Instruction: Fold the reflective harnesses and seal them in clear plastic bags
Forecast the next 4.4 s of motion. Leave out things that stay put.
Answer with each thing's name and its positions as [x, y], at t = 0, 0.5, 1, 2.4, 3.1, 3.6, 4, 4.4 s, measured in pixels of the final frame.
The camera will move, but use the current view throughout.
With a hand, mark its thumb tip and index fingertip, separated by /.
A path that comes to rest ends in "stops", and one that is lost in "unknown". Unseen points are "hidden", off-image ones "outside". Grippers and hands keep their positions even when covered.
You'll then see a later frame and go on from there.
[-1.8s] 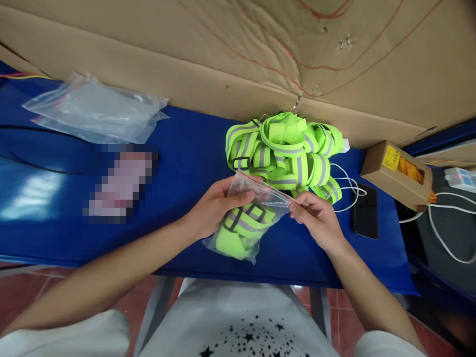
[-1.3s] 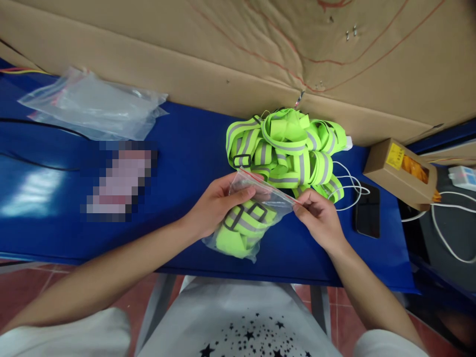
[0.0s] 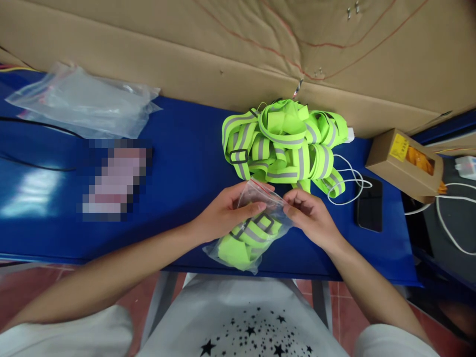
clear bag packed with a folded reflective harness: [249, 229] [250, 233] [251, 240] [267, 240] [156, 102] stops
clear plastic zip bag: hidden hidden hidden hidden [19, 92] [57, 78] [247, 199] [242, 190]
left hand: [271, 206]/[274, 192] [271, 209]/[275, 196] [274, 216]/[279, 199] [278, 255]/[283, 206] [137, 95]/[104, 56] [43, 57]/[36, 60] [270, 255]/[295, 259] [252, 228]/[278, 225]
right hand: [282, 207]/[285, 210] [281, 209]/[282, 211] [277, 212]/[278, 215] [288, 204]/[283, 203] [295, 200]/[295, 183] [282, 207]/[275, 197] [284, 203]/[278, 196] [271, 214]/[271, 211]

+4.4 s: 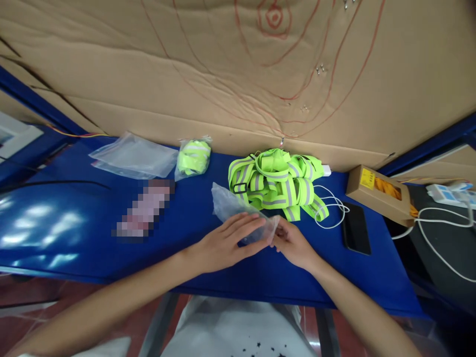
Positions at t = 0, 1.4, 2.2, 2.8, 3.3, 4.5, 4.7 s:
clear plastic zip bag: [242, 213] [239, 251] stops
neon green reflective harness with black buckle: hidden [267, 175] [323, 167] [292, 191] [270, 179] [256, 187] [259, 191]
left hand: [250, 247]/[271, 242] [238, 191]/[241, 183] [275, 199]/[277, 178] [273, 178]/[273, 184] [250, 156]/[264, 140] [252, 170]/[255, 161] [254, 173]/[258, 166]
right hand: [264, 233]/[265, 232] [271, 172]/[267, 159] [378, 122]/[373, 123] [287, 160]/[265, 159] unknown

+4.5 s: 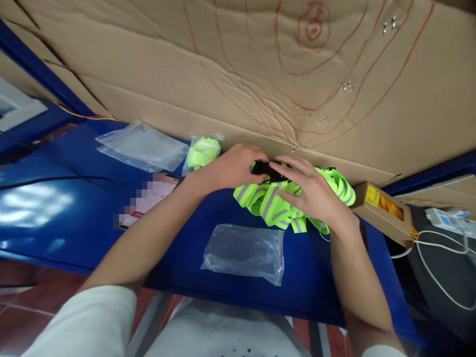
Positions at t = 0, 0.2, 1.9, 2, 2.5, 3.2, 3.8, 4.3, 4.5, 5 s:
neon green reflective harness with black buckle: [269, 193] [271, 198] [274, 195] [267, 198] [268, 196] [271, 198] [286, 194] [285, 191] [282, 193] [289, 189]
left hand: [266, 176]/[269, 167] [268, 179]/[272, 172] [244, 128]/[243, 102] [278, 164]/[278, 146] [282, 169]/[288, 153] [289, 178]/[294, 140] [304, 187]/[300, 140] [310, 188]/[304, 164] [302, 184]/[302, 166] [297, 206]/[298, 194]
right hand: [278, 190]/[267, 164] [273, 194]/[273, 156] [442, 143]/[470, 99] [348, 160]/[355, 117] [318, 165]/[311, 129] [283, 210]/[290, 149] [314, 165]/[292, 155] [303, 168]/[301, 132] [296, 177]/[314, 130] [308, 162]/[308, 173]

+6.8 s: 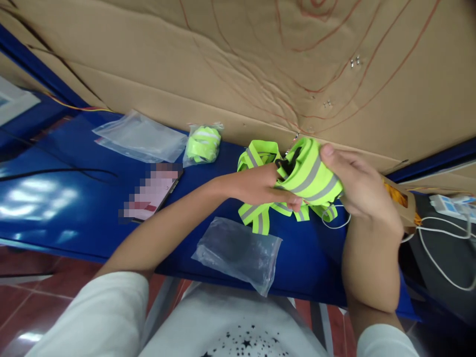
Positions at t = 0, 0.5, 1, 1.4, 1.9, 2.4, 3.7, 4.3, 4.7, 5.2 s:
neon green reflective harness with black buckle: [306, 174] [296, 164] [295, 173] [296, 163] [302, 173] [289, 167] [292, 170] [313, 152] [314, 152] [302, 159]
left hand: [303, 205]/[299, 209] [306, 193]/[305, 190] [302, 207]/[301, 209] [306, 202]/[306, 194] [294, 224]/[300, 216] [297, 206]/[297, 196] [294, 212]/[295, 198] [300, 191]/[300, 180] [305, 198]/[311, 168] [304, 192]/[308, 170]
right hand: [319, 148]/[300, 165] [287, 162]/[292, 139] [308, 144]/[299, 143] [281, 167]/[289, 138] [318, 145]/[292, 153] [272, 178]/[276, 149] [275, 192]/[291, 133] [310, 152]/[322, 129] [311, 148]/[325, 125] [290, 173]/[300, 134]

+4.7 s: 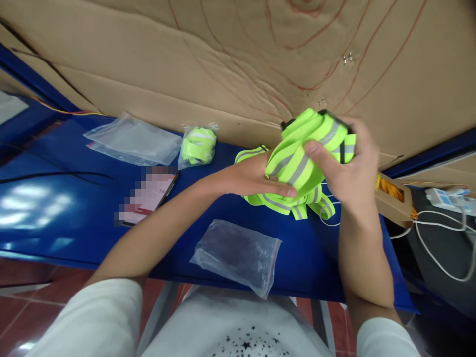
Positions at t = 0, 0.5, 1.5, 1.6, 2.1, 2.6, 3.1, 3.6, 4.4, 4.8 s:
neon green reflective harness with black buckle: [309, 151] [297, 157] [287, 158] [287, 160] [292, 174] [277, 149] [290, 157] [283, 186] [301, 276] [324, 265]
left hand: [301, 197]/[307, 166] [300, 190]/[303, 169] [305, 198]/[292, 126] [303, 200]/[279, 103] [288, 205]/[301, 173] [281, 154]/[283, 136] [289, 146]/[290, 138] [296, 175]/[284, 180] unknown
right hand: [306, 146]/[319, 122] [286, 172]/[294, 132] [300, 134]/[288, 139] [301, 133]/[289, 138] [287, 149]/[278, 148] unknown

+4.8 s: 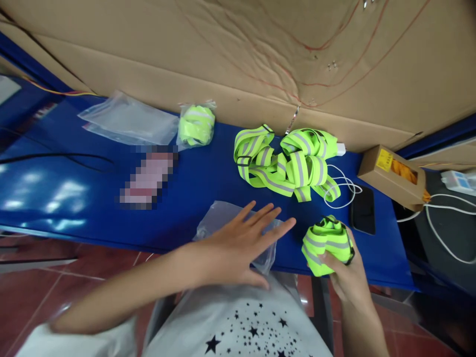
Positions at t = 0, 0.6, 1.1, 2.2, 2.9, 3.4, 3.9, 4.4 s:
clear plastic zip bag: [234, 233] [237, 221] [238, 209] [240, 203] [227, 210] [248, 236] [255, 222] [257, 219]
neon green reflective harness with black buckle: [326, 246] [291, 237] [287, 209] [261, 199] [222, 213] [242, 241] [253, 226] [256, 223]
left hand: [274, 291]/[297, 225] [280, 261]/[297, 206] [284, 236]/[289, 177] [280, 217]/[274, 169] [271, 197]/[277, 178] [255, 209]/[284, 210] [261, 175]/[271, 186] [263, 182]/[270, 189]
right hand: [315, 251]/[328, 225] [287, 248]/[282, 213] [286, 212]/[283, 187] [281, 207]/[276, 193] [250, 259]/[243, 205] [282, 229]/[272, 221] [290, 208]/[294, 211] [284, 200]/[289, 208]

